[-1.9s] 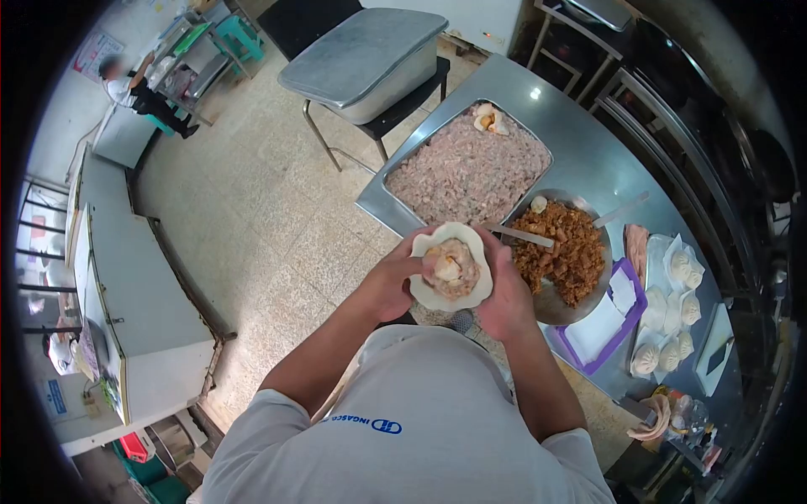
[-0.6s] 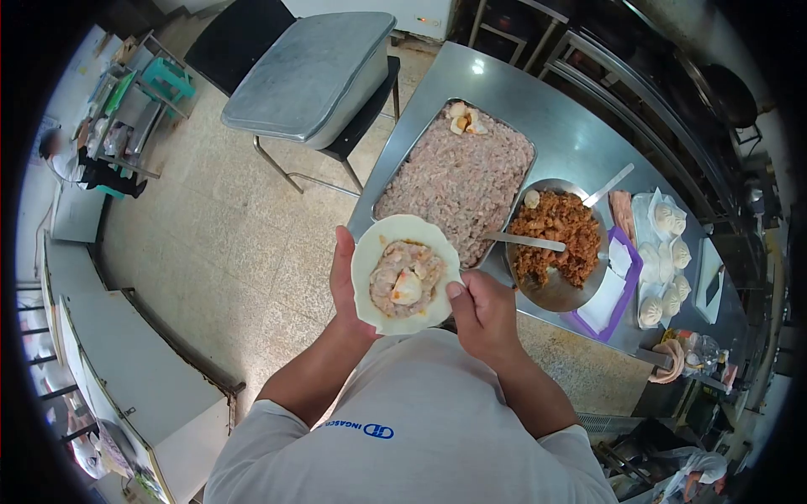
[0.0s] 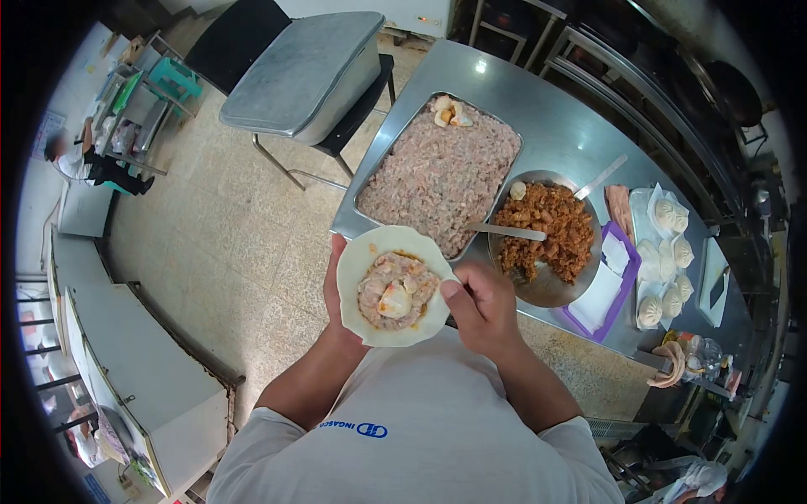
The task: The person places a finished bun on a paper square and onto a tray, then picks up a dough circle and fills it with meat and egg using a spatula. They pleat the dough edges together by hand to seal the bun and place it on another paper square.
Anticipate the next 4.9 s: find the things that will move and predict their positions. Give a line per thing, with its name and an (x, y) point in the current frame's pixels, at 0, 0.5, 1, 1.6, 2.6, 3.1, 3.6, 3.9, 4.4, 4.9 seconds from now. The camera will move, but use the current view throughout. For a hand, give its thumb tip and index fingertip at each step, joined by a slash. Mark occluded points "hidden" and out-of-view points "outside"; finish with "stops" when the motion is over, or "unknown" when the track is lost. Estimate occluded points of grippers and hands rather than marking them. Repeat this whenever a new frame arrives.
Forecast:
pleated filled dough bun: (393, 287) (376, 285) (373, 288) (399, 300) (371, 297) (386, 280) (400, 273) (396, 269) (392, 275) (384, 285)
left hand: (329, 235)/(398, 229) (314, 230)/(386, 231) (304, 228)/(388, 237) (318, 237)/(409, 244) (307, 233)/(404, 250) (314, 239)/(408, 241) (346, 246)/(413, 238) (402, 267)/(410, 240) (396, 284)/(415, 252) (327, 247)/(398, 251)
right hand: (440, 284)/(452, 283) (418, 286)/(429, 282) (413, 284)/(423, 281) (447, 281)/(451, 278) (414, 276)/(423, 273) (431, 280)/(436, 274) (439, 264)/(446, 257) (424, 270)/(429, 263) (419, 265)/(424, 255) (409, 284)/(415, 278)

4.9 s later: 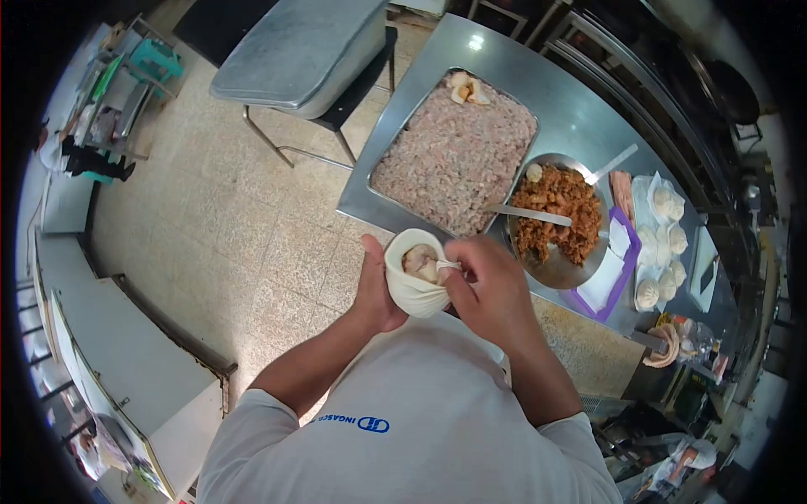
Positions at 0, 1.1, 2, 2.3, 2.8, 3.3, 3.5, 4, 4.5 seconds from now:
pleated filled dough bun: (419, 272) (426, 274) (420, 280) (417, 265) (415, 276) (418, 271) (405, 264) (376, 262) (394, 270)
left hand: (349, 230)/(428, 234) (376, 239)/(441, 228) (358, 231)/(439, 233) (336, 203)/(429, 241) (357, 215)/(439, 235) (352, 215)/(438, 229) (327, 222)/(422, 217) (315, 206)/(408, 217) (339, 206)/(428, 219)
right hand: (450, 271)/(456, 264) (461, 274)/(467, 264) (467, 265)/(468, 258) (464, 269)/(466, 265) (456, 275)/(457, 260) (456, 278)/(456, 266) (443, 282)/(448, 268) (410, 280)/(405, 266) (427, 301)/(430, 275)

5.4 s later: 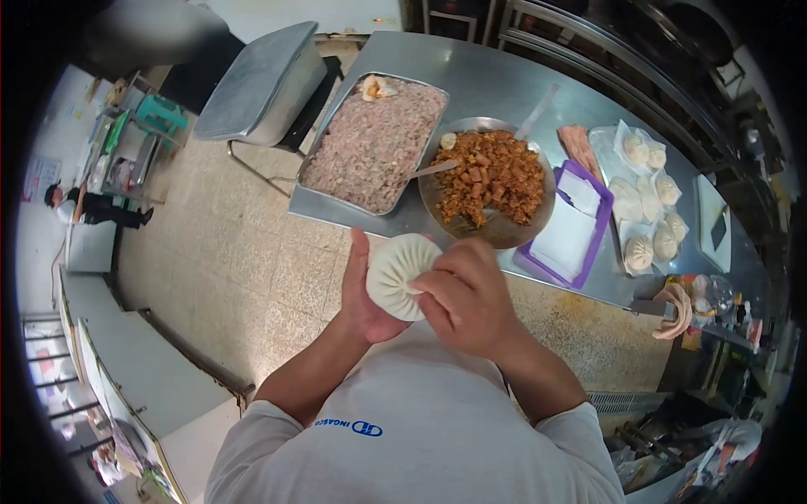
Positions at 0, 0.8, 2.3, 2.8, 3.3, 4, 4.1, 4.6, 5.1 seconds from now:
pleated filled dough bun: (403, 276) (421, 216) (640, 302) (641, 276) (615, 235) (608, 151) stops
white paper square: (565, 239) (565, 239) (563, 232) (591, 220) (594, 220) (602, 149) (610, 151) (608, 162) (608, 162)
left hand: (349, 225)/(428, 231) (352, 178)/(419, 169) (567, 215)/(569, 204) (590, 205)/(590, 192) (593, 217)/(594, 209) (607, 174)/(595, 169) (606, 186)/(592, 182) (628, 217)/(618, 217) (626, 210)/(615, 216)
right hand: (422, 296)/(420, 283) (454, 217)/(443, 187) (665, 306)/(640, 273) (658, 286)/(644, 255) (600, 246)/(625, 214) (607, 156)/(616, 135) (617, 156)/(631, 139) (625, 193)/(629, 185) (639, 200)/(632, 189)

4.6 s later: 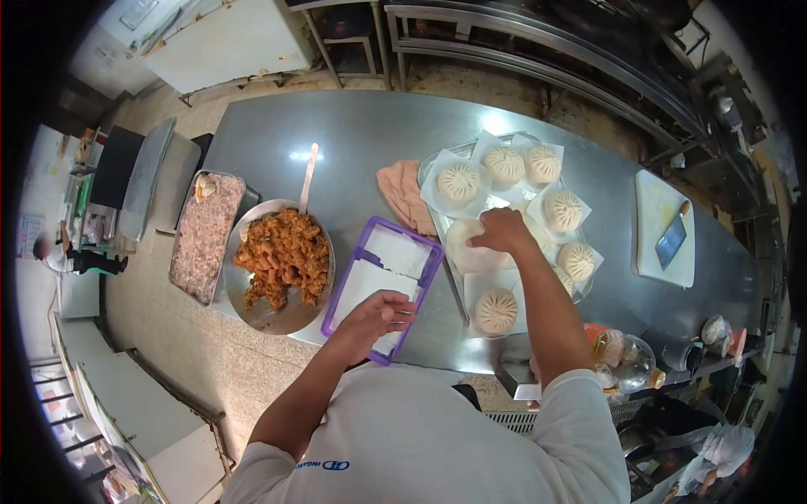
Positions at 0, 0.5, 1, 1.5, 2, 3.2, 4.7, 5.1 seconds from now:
flat dough circle: (473, 244) (462, 258) (278, 333) (184, 368) (174, 354) (255, 359) (219, 346) (210, 348)
flat metal spatula: hidden hidden hidden (212, 280) (232, 260) (329, 286) (252, 351) (239, 356)
left hand: (390, 306)/(405, 294) (401, 291)/(419, 286) (226, 321)/(277, 292) (161, 358)/(190, 336) (162, 345)/(180, 330) (238, 348)/(260, 335) (208, 334)/(225, 323) (194, 340)/(215, 324)
right hand: (473, 237)/(487, 220) (473, 252)/(468, 236) (371, 265)/(355, 259) (200, 295)/(203, 284) (220, 280)/(225, 268) (339, 309)/(332, 294) (267, 374)/(252, 363) (256, 372)/(241, 362)

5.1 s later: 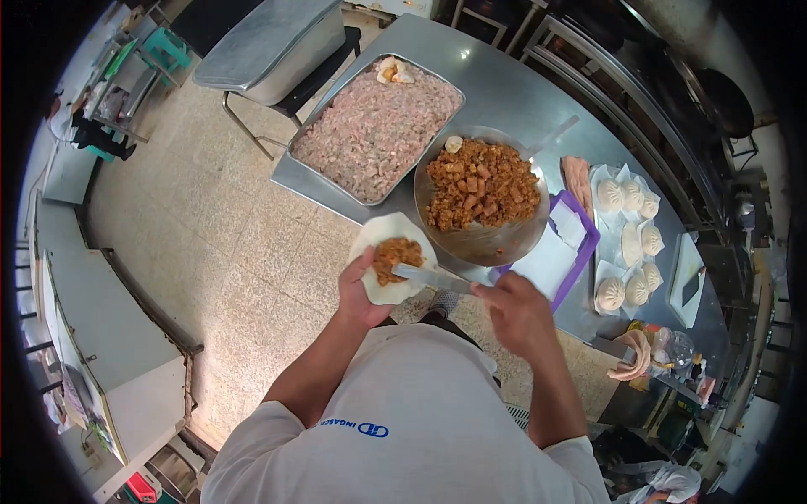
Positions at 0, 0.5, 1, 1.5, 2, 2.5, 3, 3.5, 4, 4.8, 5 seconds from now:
flat dough circle: (393, 258) (388, 274) (399, 267) (380, 259) (413, 273) (395, 262) (413, 271) (401, 262) (381, 255) (403, 259) (382, 253)
flat metal spatula: (435, 278) (470, 245) (437, 274) (478, 267) (465, 270) (521, 219) (479, 257) (446, 275) (483, 255) (437, 274) (448, 272)
left hand: (363, 241)/(396, 229) (346, 254)/(387, 237) (383, 254)/(408, 237) (348, 241)/(383, 229) (392, 249)/(425, 241) (373, 244)/(402, 234) (399, 252)/(421, 246) (395, 250)/(412, 235) (349, 242)/(384, 227) (381, 245)/(408, 233) (346, 240)/(381, 224)
right hand: (495, 298)/(479, 284) (499, 275)/(492, 258) (480, 307)/(470, 289) (508, 295)/(497, 276) (515, 295)/(504, 279) (558, 249)/(550, 235) (523, 283)/(516, 271) (487, 308)/(482, 292) (510, 282)/(498, 264) (479, 302)/(470, 286) (495, 298)/(491, 279)

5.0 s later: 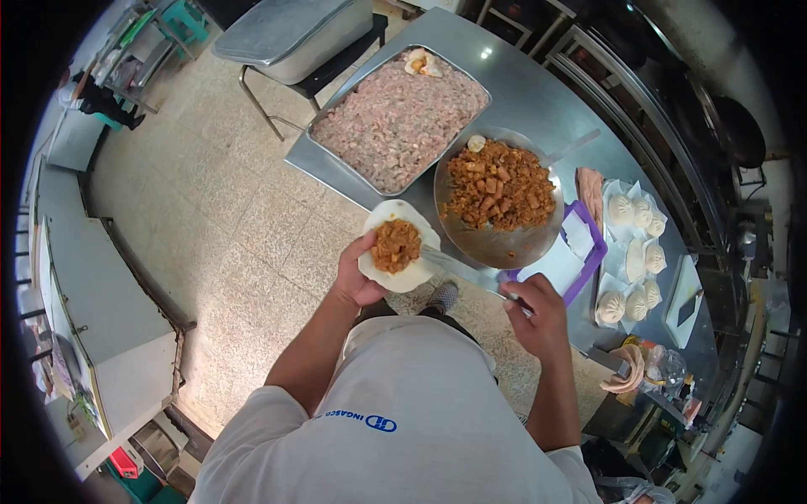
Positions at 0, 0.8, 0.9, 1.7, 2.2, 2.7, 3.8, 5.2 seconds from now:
flat dough circle: (398, 246) (326, 238) (323, 232) (407, 237) (396, 245) (317, 216) (319, 191) (305, 199)
flat metal spatula: (464, 271) (472, 162) (461, 158) (477, 228) (432, 262) (416, 146) (364, 130) (363, 213)
left hand: (363, 230)/(399, 217) (292, 220)/(336, 202) (283, 216)/(329, 198) (395, 214)/(418, 211) (387, 224)/(412, 219) (285, 201)/(320, 185) (290, 178)/(317, 163) (284, 190)/(307, 167)
right hand: (509, 301)/(506, 282) (517, 197)/(508, 177) (506, 185)/(501, 172) (506, 266)/(502, 246) (474, 300)/(466, 283) (468, 169)/(455, 152) (389, 131)/(377, 125) (415, 242)/(393, 222)

